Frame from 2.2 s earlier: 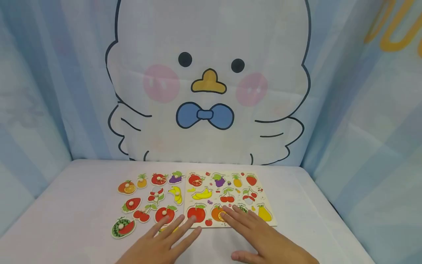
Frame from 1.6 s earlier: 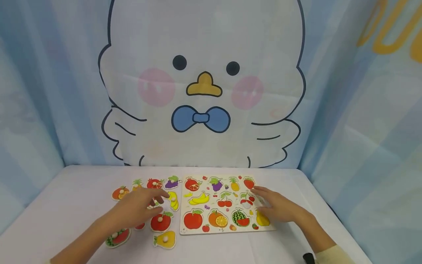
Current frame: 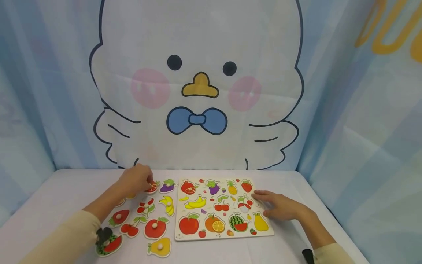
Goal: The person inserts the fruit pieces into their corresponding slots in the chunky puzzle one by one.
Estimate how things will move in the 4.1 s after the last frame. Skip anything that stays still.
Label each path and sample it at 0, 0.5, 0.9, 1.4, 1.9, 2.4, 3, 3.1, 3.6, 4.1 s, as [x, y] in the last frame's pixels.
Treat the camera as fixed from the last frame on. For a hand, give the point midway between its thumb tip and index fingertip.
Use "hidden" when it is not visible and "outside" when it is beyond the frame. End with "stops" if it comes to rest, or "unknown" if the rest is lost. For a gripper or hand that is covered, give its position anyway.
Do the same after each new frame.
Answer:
red pomegranate puzzle piece: [152, 188] [160, 186] [171, 188] [186, 189] [190, 188] stops
left hand: [155, 187] [164, 183] [175, 185] [188, 186] [192, 187] stops

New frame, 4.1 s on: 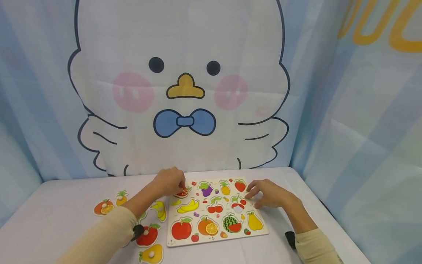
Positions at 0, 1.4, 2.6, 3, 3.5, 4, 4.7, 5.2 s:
purple grapes puzzle piece: [159, 192] [159, 192] [162, 190] [177, 189] [191, 188] [200, 189] [205, 191] [207, 191]
left hand: [185, 189] [169, 186] [167, 188] [180, 187] [194, 185] [202, 186] [208, 187] [211, 187]

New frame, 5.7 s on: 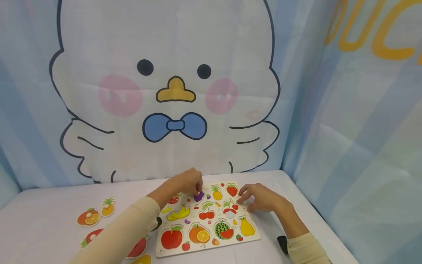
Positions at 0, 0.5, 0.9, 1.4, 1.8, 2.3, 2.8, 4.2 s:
left hand: [201, 194] [200, 195] [198, 193] [184, 193] [170, 198] [153, 200] [136, 203] [110, 207]

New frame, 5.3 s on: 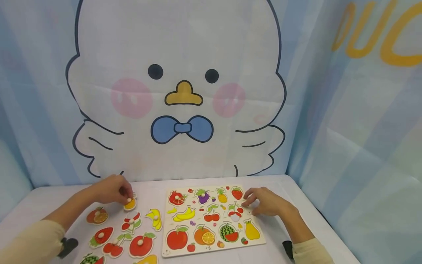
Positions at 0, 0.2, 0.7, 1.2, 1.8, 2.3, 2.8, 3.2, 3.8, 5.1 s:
yellow pineapple puzzle piece: [130, 203] [136, 201] [154, 198] [173, 194] [189, 192] [201, 194] [212, 196] [217, 197] [221, 198] [222, 198]
left hand: [133, 200] [140, 199] [158, 195] [176, 191] [191, 190] [204, 191] [215, 194] [220, 194] [223, 194] [224, 197]

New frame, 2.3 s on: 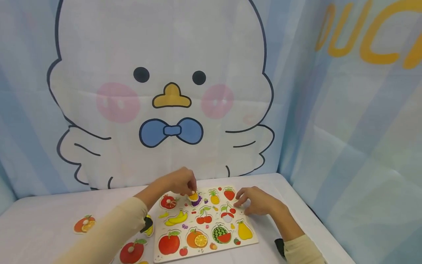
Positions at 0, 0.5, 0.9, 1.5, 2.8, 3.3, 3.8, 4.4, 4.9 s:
yellow pineapple puzzle piece: [193, 196] [204, 198] [209, 199] [213, 199] stops
left hand: [196, 193] [207, 195] [212, 195] [215, 195] [216, 198] [211, 197] [194, 203] [175, 207] [153, 214]

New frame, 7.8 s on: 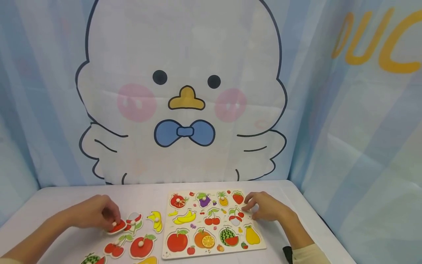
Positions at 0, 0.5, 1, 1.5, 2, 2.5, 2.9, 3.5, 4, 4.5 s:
red strawberry puzzle piece: [116, 227] [138, 216] [157, 210] [178, 204] [196, 200] [215, 197] [227, 196] [237, 196] stops
left hand: [120, 225] [143, 214] [162, 208] [181, 203] [200, 199] [218, 194] [229, 193] [239, 196] stops

